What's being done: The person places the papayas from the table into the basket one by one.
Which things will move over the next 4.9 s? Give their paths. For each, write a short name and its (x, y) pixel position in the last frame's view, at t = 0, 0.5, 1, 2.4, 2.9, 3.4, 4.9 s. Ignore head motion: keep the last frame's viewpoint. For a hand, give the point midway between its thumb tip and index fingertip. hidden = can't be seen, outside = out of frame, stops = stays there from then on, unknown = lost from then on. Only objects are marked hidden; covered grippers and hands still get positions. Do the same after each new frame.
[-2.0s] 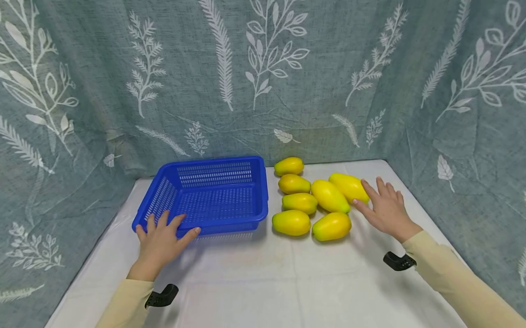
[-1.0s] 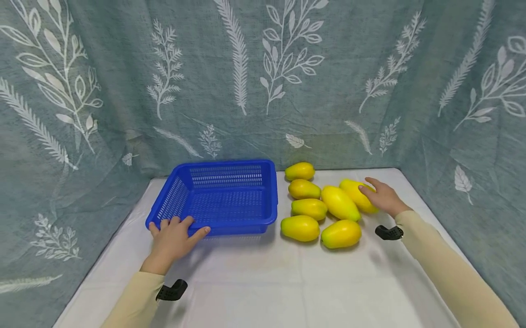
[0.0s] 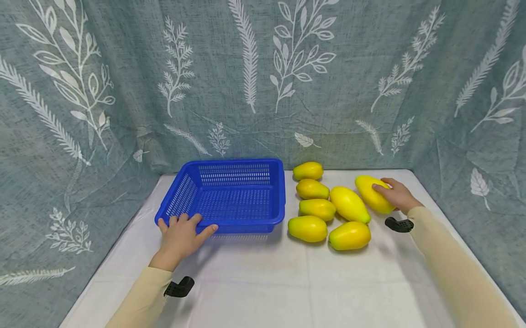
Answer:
large yellow papaya: (374, 194) (319, 166) (244, 188) (216, 207) stops
large yellow papaya: (349, 205) (349, 205) (349, 205) (349, 205) (349, 205) (348, 204) (255, 188)
right hand: (363, 180) (311, 154) (242, 174) (312, 167) (355, 183) (336, 193) (247, 174)

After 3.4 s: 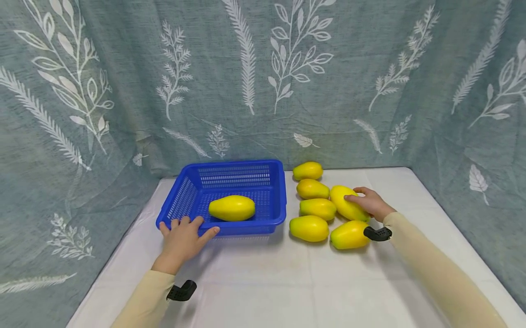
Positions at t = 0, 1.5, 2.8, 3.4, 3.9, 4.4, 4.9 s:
large yellow papaya: (348, 203) (251, 190) (239, 201) stops
yellow papaya with green tip: (351, 235) (351, 235) (351, 235) (351, 235) (349, 233) (350, 202) (277, 178)
right hand: (336, 192) (247, 175) (332, 170) (358, 211) (339, 216) (341, 187) (271, 165)

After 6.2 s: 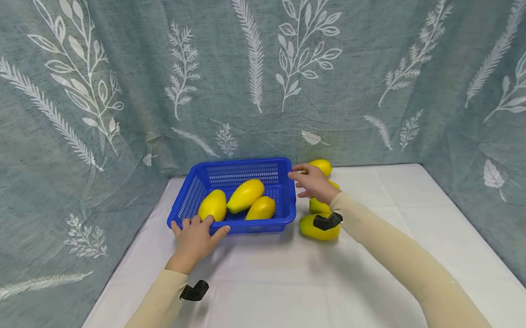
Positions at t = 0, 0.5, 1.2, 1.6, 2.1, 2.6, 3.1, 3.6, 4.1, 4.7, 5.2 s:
yellow papaya with green tip: (321, 206) (321, 206) (329, 208) (328, 205) (312, 164) (259, 193) (235, 208) stops
right hand: (280, 171) (347, 182) (323, 196) (320, 195) (306, 156) (252, 182) (243, 191) (285, 166) (356, 180) (317, 207) (309, 210)

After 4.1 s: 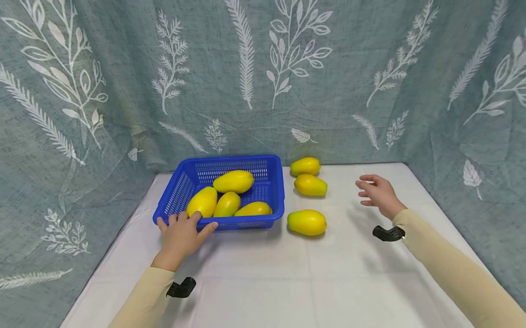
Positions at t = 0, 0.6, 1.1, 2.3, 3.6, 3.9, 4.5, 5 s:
yellow papaya with green tip: (307, 222) (309, 223) (307, 221) (244, 192) (251, 196) stops
right hand: (344, 178) (305, 204) (297, 208) (238, 183) (327, 160) (326, 166) (305, 180) (301, 179)

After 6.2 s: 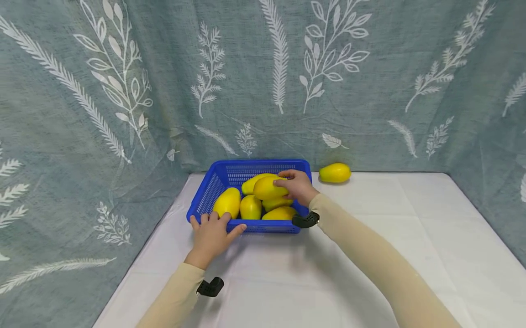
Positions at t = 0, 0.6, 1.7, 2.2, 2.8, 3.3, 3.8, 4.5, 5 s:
yellow papaya with green tip: (334, 173) (334, 173) (334, 173) (334, 173) (333, 174) (333, 174) (340, 173) (305, 175) (284, 201)
right hand: (266, 177) (276, 170) (372, 174) (341, 170) (335, 166) (334, 166) (338, 166) (302, 162) (277, 185)

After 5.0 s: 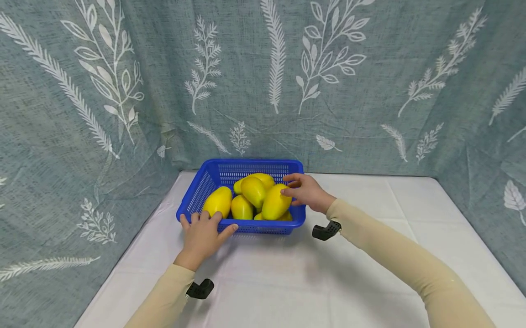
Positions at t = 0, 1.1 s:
right hand: (271, 185) (372, 186)

